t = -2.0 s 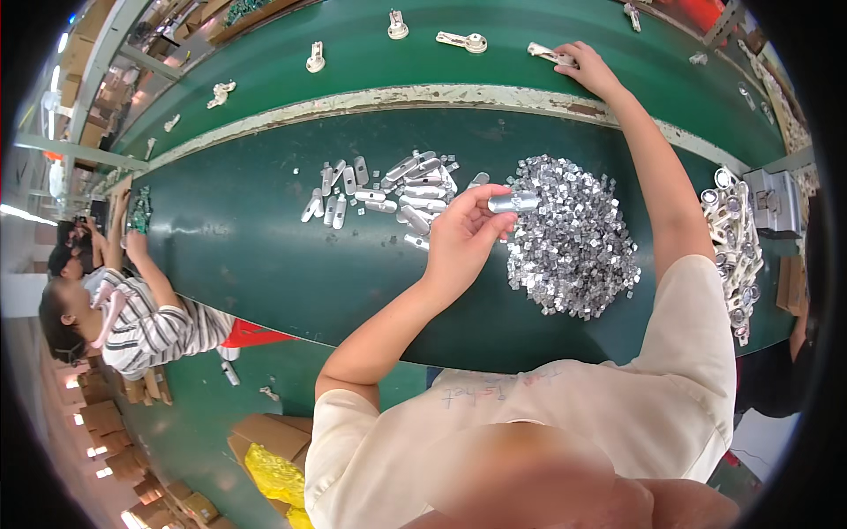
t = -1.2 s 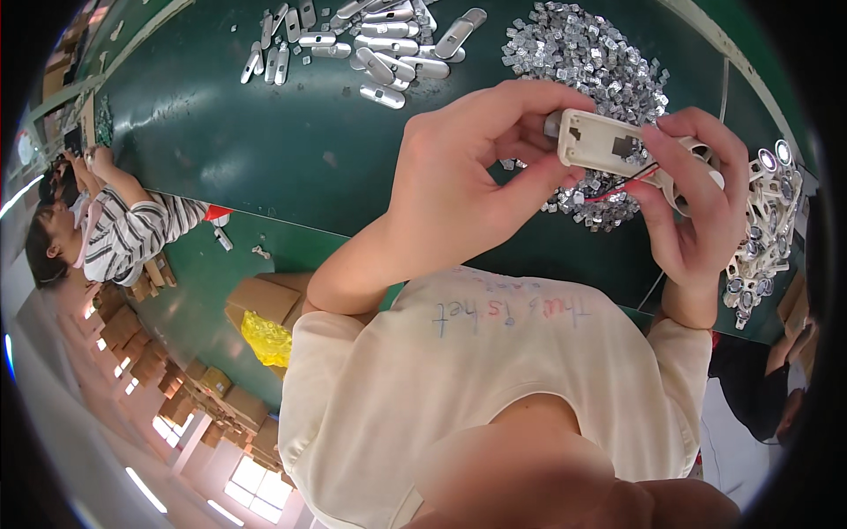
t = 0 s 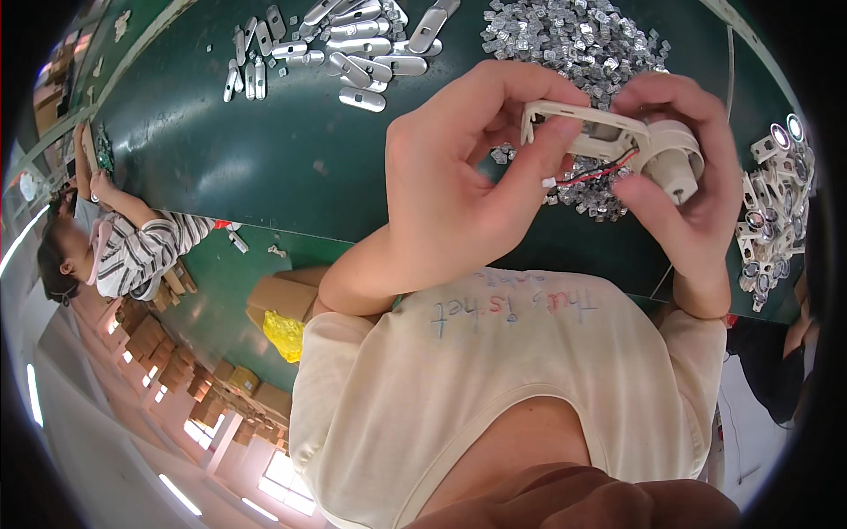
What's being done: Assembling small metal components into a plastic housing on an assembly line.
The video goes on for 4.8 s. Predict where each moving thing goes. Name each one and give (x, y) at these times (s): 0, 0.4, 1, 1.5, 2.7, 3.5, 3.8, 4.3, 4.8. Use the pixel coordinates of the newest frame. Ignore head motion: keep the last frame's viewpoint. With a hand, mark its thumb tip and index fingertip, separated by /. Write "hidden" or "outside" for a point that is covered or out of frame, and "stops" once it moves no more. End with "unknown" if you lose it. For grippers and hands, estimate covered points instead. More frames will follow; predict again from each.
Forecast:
white plastic housing with wires: (615, 140) (580, 149) hidden hidden hidden hidden hidden hidden hidden
oblong silver cover plate: hidden hidden (406, 6) (400, 27) (537, 21) (559, 69) (506, 25) (514, 50) (499, 19)
small square silver button: hidden hidden hidden hidden (599, 31) (581, 63) (513, 22) (520, 50) (508, 16)
left hand: (565, 127)/(568, 95) (527, 120)/(536, 114) (434, 41)/(415, 37) (380, 32)/(403, 16) (516, 38)/(520, 3) (551, 107)/(537, 35) (508, 52)/(484, 6) (507, 70)/(498, 32) (495, 42)/outside
right hand: (617, 184)/(637, 101) (604, 154)/(620, 122) unknown

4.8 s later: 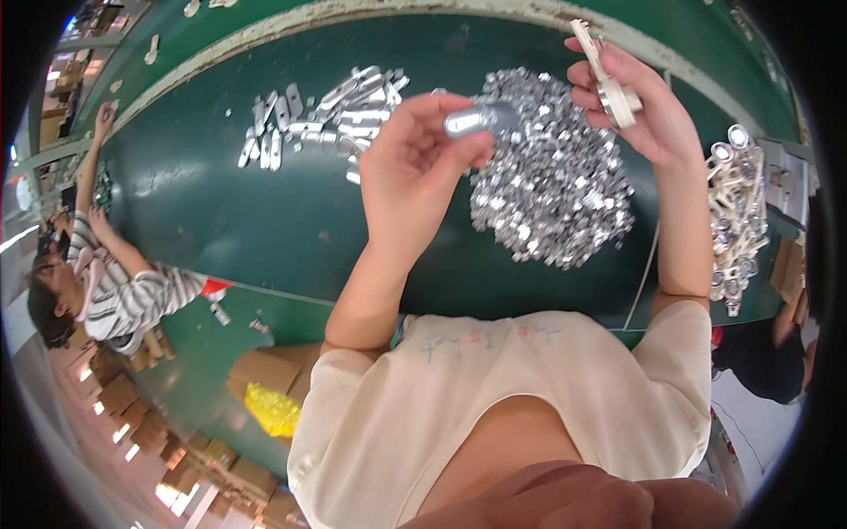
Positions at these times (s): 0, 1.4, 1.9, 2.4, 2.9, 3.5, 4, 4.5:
white plastic housing with wires: (602, 79) (561, 176) (565, 165) outside hidden hidden hidden hidden
oblong silver cover plate: (482, 122) (545, 177) hidden hidden hidden hidden hidden hidden
left hand: (479, 140)/(465, 103) (536, 191)/(526, 152) (522, 160)/(509, 136) unknown
right hand: (612, 49)/(570, 50) (570, 201)/(569, 153) (561, 182)/(574, 149) outside unknown

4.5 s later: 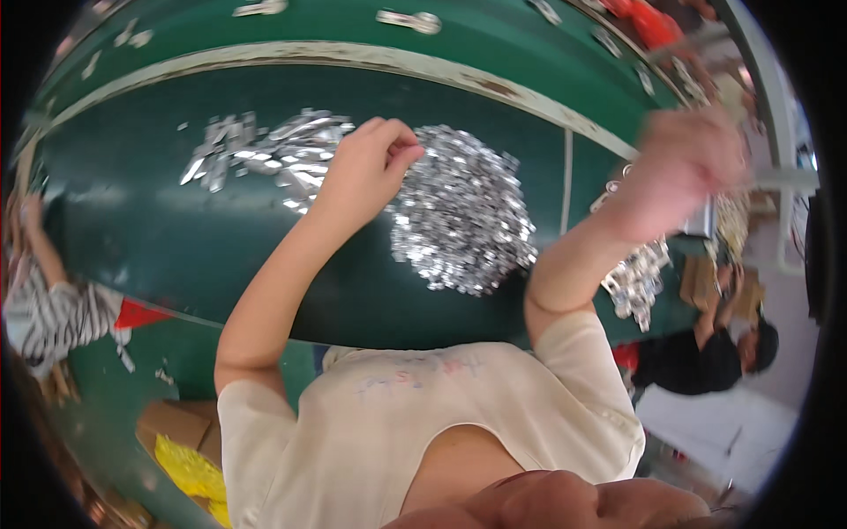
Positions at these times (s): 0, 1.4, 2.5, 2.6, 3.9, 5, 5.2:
white plastic housing with wires: hidden hidden hidden hidden hidden (476, 229) (460, 236)
oblong silver cover plate: hidden hidden (442, 182) (440, 189) (417, 159) (427, 221) (451, 235)
small square silver button: hidden (488, 220) (452, 183) (450, 181) (422, 158) hidden hidden
left hand: (409, 156)/(405, 148) (465, 232)/(446, 177) (436, 192)/(443, 167) (435, 199)/(443, 176) (410, 172)/(405, 153) (428, 234)/(432, 201) (429, 245)/(437, 213)
right hand: (728, 150)/(710, 177) (497, 219)/(497, 210) (471, 221)/(466, 191) (467, 226)/(463, 195) outside (475, 247)/(483, 212) (463, 255)/(467, 221)

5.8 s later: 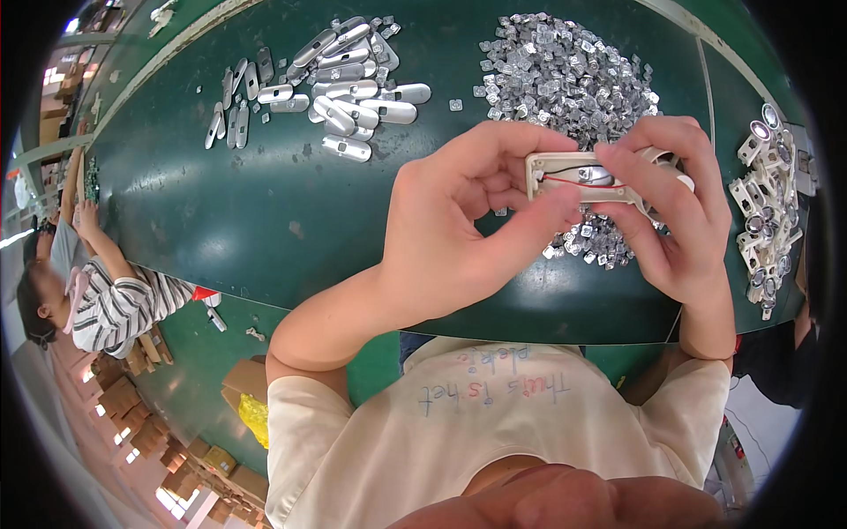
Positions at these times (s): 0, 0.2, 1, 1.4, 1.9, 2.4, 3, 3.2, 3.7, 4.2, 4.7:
white plastic housing with wires: (596, 179) (575, 168) (578, 107) outside hidden hidden hidden hidden hidden outside outside
oblong silver cover plate: hidden hidden hidden (378, 52) (383, 48) (383, 48) (473, 68) (504, 94) (517, 84) (481, 83) (469, 80)
small square silver button: hidden hidden hidden hidden hidden (540, 68) (539, 81) (532, 90) (532, 88) (500, 82) (474, 79)
left hand: (555, 196)/(562, 141) (542, 173)/(548, 137) (503, 120)/(488, 76) (405, 106)/(404, 84) (412, 98)/(415, 83) (435, 106)/(432, 86) (456, 74)/(452, 40) (484, 107)/(480, 64) (508, 108)/(493, 66) (474, 105)/(461, 75) (465, 100)/(454, 73)
right hand: (608, 203)/(613, 151) (594, 197)/(598, 140) (566, 132)/(579, 84) outside (475, 108)/(475, 90) (547, 84)/(534, 63) (552, 98)/(543, 66) (552, 113)/(552, 83) (558, 90)/(532, 54) outside outside

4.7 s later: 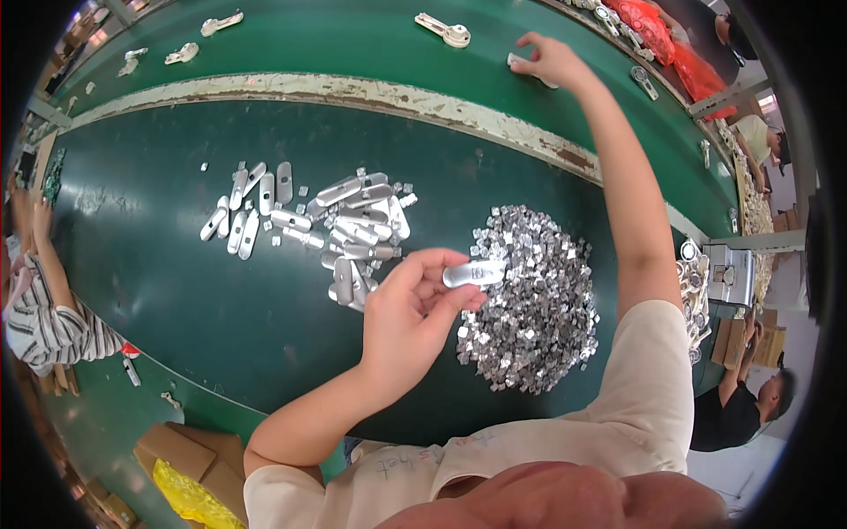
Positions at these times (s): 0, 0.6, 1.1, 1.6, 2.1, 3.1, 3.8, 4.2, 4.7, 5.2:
white plastic housing with wires: (532, 69) (572, 272) (533, 319) (526, 325) (531, 347) hidden hidden hidden hidden (552, 89)
oblong silver cover plate: (474, 274) (502, 289) (526, 315) hidden hidden hidden hidden hidden hidden hidden
oblong silver cover plate: hidden hidden hidden hidden hidden hidden (457, 264) (511, 321) (489, 305) (485, 311)
small square silver button: (478, 274) (507, 289) hidden hidden hidden hidden hidden hidden hidden hidden
small square silver button: hidden hidden hidden hidden hidden hidden (490, 325) (525, 313) (506, 312) (489, 310)
left hand: (469, 290)/(463, 264) (488, 307)/(489, 271) (501, 330)/(509, 290) (494, 317)/(499, 291) (484, 321)/(490, 316) (417, 238)/(416, 234) (455, 285)/(450, 252) (498, 333)/(506, 305) (474, 319)/(481, 287) (482, 325)/(486, 293)
right hand: (523, 66)/(522, 37) (571, 286)/(578, 240) (543, 330)/(553, 305) (529, 337)/(537, 309) (533, 335)/(543, 324) (460, 322)/(461, 317) (493, 332)/(487, 324) (530, 324)/(534, 305) (518, 317)/(512, 289) (658, 262)/(678, 249)

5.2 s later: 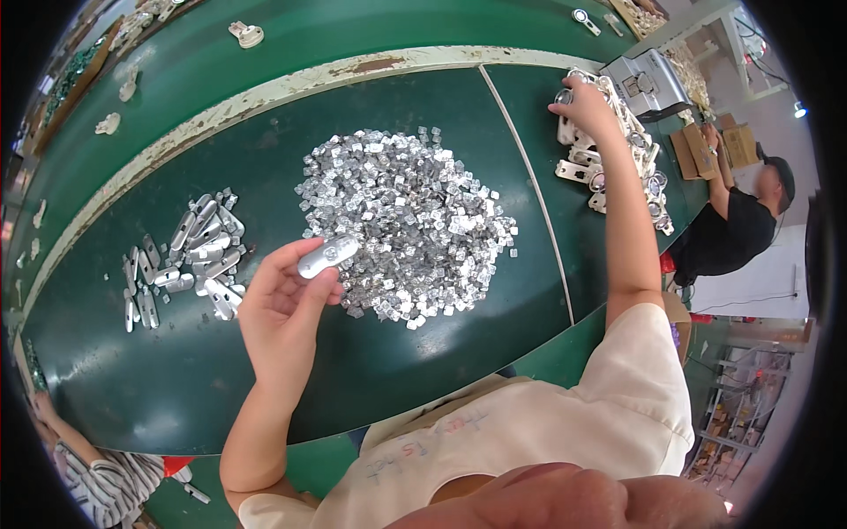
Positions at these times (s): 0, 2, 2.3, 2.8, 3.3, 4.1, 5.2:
white plastic housing with wires: (566, 108) (353, 261) (345, 277) hidden hidden hidden (258, 14)
white plastic housing with wires: (585, 21) (585, 21) (585, 21) (585, 21) (585, 21) (585, 21) outside
oblong silver cover plate: hidden hidden hidden hidden (245, 272) (315, 250) (317, 255)
small square silver button: hidden hidden hidden (288, 315) (303, 291) (344, 229) (321, 253)
left hand: (332, 272)/(320, 240) (335, 271)/(319, 246) (322, 270)/(312, 266) (247, 297)/(222, 299) (242, 286)/(232, 273) (305, 265)/(304, 237) (310, 274)/(300, 243)
right hand: (550, 106)/(566, 83) (380, 274)/(369, 238) (373, 268)/(364, 248) (358, 7)/(368, 10) (299, 316)/(290, 303) (363, 231)/(345, 219) outside

